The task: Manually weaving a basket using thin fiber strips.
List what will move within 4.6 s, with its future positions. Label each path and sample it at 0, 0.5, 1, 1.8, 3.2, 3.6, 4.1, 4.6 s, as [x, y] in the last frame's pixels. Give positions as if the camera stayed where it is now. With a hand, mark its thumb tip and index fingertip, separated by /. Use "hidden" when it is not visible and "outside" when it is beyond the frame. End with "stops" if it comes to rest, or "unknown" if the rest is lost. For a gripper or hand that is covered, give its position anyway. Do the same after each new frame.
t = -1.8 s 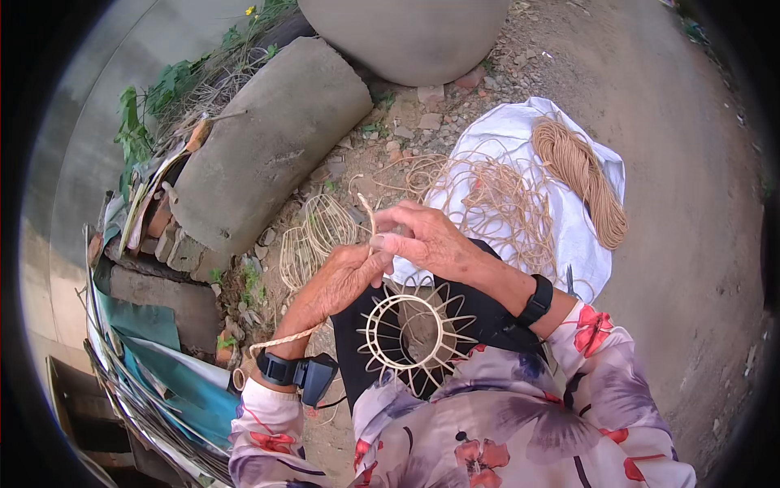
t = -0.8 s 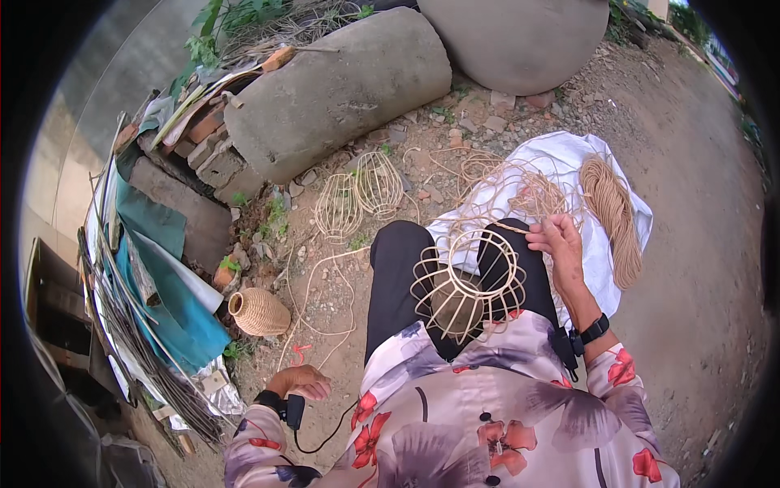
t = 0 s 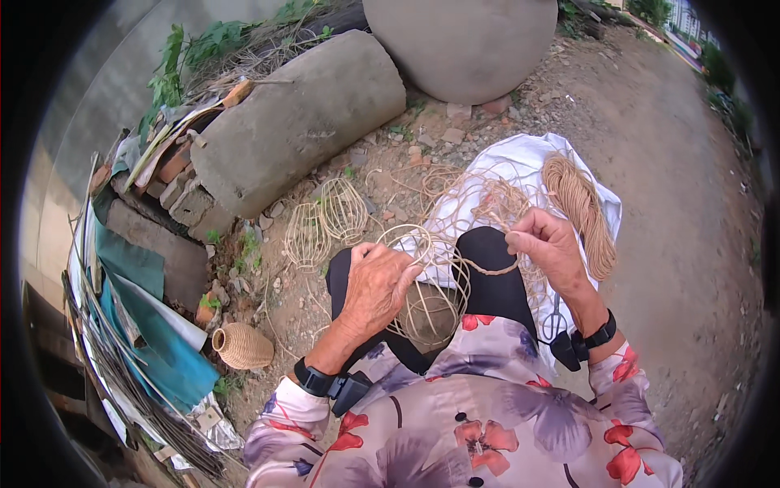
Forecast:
long tan fiber strand: [490, 271] [436, 280] [428, 277] [421, 268] [494, 251] stops
left hand: [418, 271]/[411, 269] [415, 287]/[424, 261] [420, 287]/[427, 255] [416, 279]/[411, 275] [415, 265]/[411, 271] [419, 262]/[408, 261] [426, 275]/[420, 273] [427, 281]/[420, 280]
right hand: [512, 235]/[514, 241] [442, 297]/[452, 297] [437, 293]/[447, 287] [428, 274]/[438, 266] [448, 323]/[457, 303] [443, 336]/[456, 328] [445, 334]/[456, 327] [449, 333]/[455, 327]

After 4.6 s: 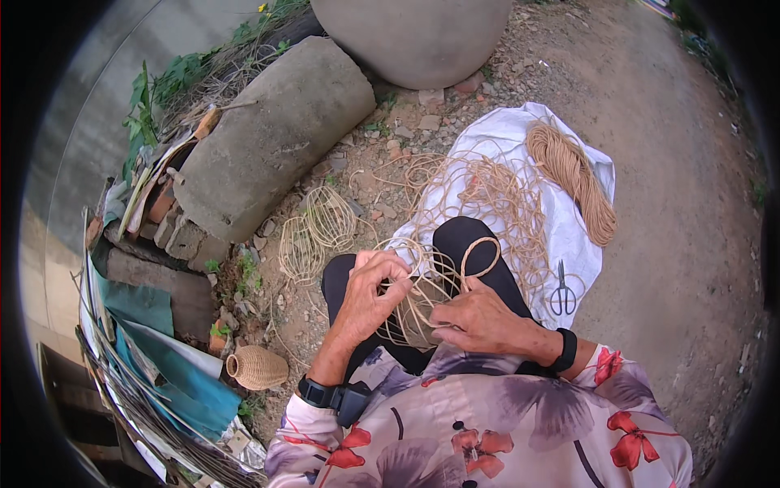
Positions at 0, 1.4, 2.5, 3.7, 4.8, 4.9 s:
wire basket frame: [418, 296] [416, 296] [413, 295] [402, 302] [412, 295] [411, 296]
long tan fiber strand: [473, 243] [420, 267] [407, 259] [515, 196] [444, 235] [430, 251]
left hand: [408, 284]/[401, 283] [407, 284]/[394, 272] [399, 277]/[395, 274] [386, 270]/[379, 271] [402, 267]/[396, 262] [402, 268]/[397, 262]
right hand: [440, 333]/[445, 326] [431, 264]/[438, 261] [405, 259]/[409, 255] [646, 151]/[656, 128] [478, 260]/[485, 239] [443, 273]/[453, 252]

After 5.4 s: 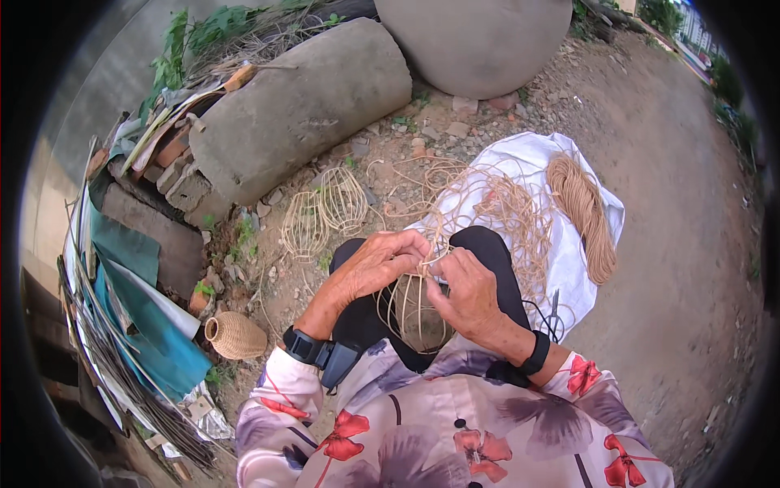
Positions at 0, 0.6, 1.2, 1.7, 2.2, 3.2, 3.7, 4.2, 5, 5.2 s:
long tan fiber strand: [436, 256] [438, 247] [439, 228] [427, 213] [433, 220] [413, 239] [428, 220] [421, 231] [522, 281] [517, 302]
left hand: [417, 261]/[422, 257] [424, 261]/[425, 253] [432, 275]/[429, 255] [426, 278]/[425, 256] [426, 279]/[423, 264] [429, 263]/[419, 260] [431, 261]/[422, 257] [419, 240]/[413, 239] [422, 244]/[418, 239] [415, 246]/[411, 247]
right hand: [433, 283]/[439, 273] [439, 284]/[443, 280] [439, 248]/[451, 248] [436, 252]/[450, 256] [443, 269]/[458, 270] [446, 269]/[451, 266] [442, 307]/[445, 282] [432, 273]/[436, 266] [627, 288]/[639, 295] [643, 317]/[643, 316]

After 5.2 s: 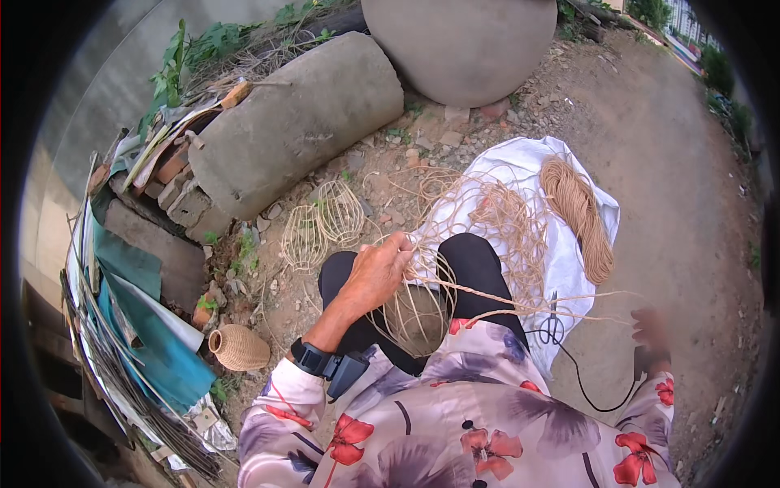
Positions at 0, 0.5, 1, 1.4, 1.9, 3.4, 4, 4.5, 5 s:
long tan fiber strand: [512, 305] [479, 304] [422, 283] [429, 248] [422, 253] [525, 274] [431, 276] [434, 252] [433, 266]
left hand: [407, 254]/[403, 255] [413, 268]/[408, 263] [414, 276]/[409, 264] [416, 279]/[410, 267] [413, 275]/[409, 258] [415, 277]/[408, 268] [410, 270]/[403, 272] [413, 269]/[406, 269] [412, 270]/[415, 253]
right hand: [641, 313]/[642, 313] [558, 292]/[561, 279] [435, 297]/[445, 293] [442, 244]/[451, 242] [432, 253]/[435, 245] [663, 255]/[661, 264] [447, 285]/[446, 279] [450, 261]/[453, 262] [443, 282]/[443, 268]

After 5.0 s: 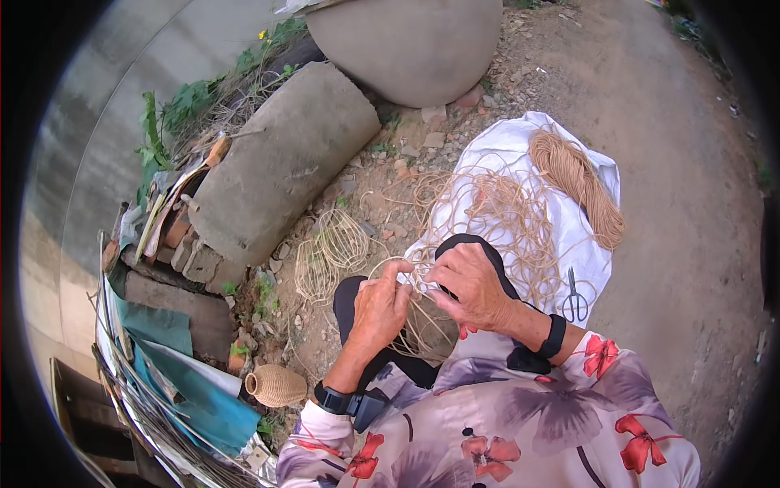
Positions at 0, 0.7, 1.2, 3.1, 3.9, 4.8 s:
wire basket frame: [420, 315] [421, 321] [419, 317] [421, 303] [406, 329] [411, 321]
long tan fiber strand: [422, 279] [411, 285] [521, 289] [489, 282] [472, 202] [560, 234]
left hand: [404, 287]/[403, 270] [403, 291]/[402, 277] [406, 289]/[412, 288] [394, 278]/[382, 255] [395, 303]/[395, 301] [405, 300]/[404, 295]
right hand: [434, 293]/[430, 279] [427, 312]/[435, 306] [642, 269]/[643, 277] [412, 276]/[415, 269] [529, 111]/[545, 104] [688, 155]/[696, 151]

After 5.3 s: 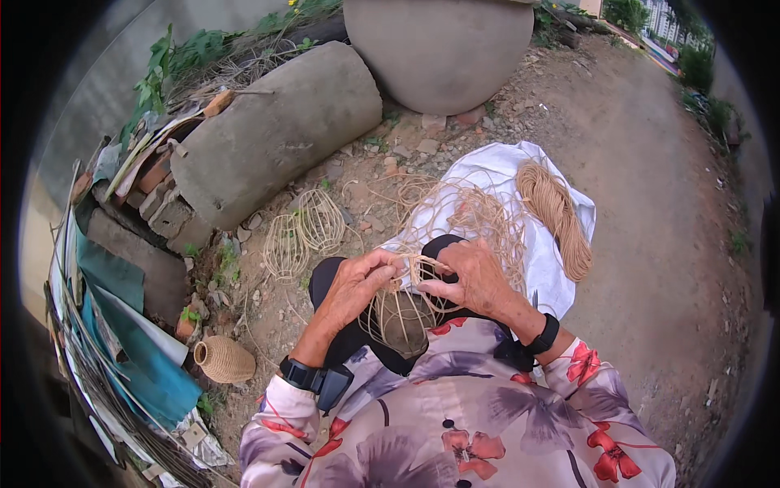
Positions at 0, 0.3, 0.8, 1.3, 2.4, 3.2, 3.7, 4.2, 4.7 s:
long tan fiber strand: [424, 262] [437, 268] [402, 262] [426, 267] [407, 278] [404, 276] [401, 275] [402, 278] [443, 285]
left hand: [392, 269]/[398, 268] [392, 268]/[400, 266] [389, 280]/[399, 264] [398, 290]/[400, 275] [399, 284]/[398, 271] [397, 287]/[413, 265] [391, 289]/[403, 267] [394, 286]/[402, 268] [405, 295]/[408, 273]
right hand: [433, 285]/[450, 272] [455, 279]/[466, 279] [412, 274]/[409, 245] [421, 303]/[429, 302] [420, 281]/[428, 276] [399, 305]/[403, 297] [396, 306]/[397, 293] [401, 303]/[405, 297] [478, 286]/[473, 304]

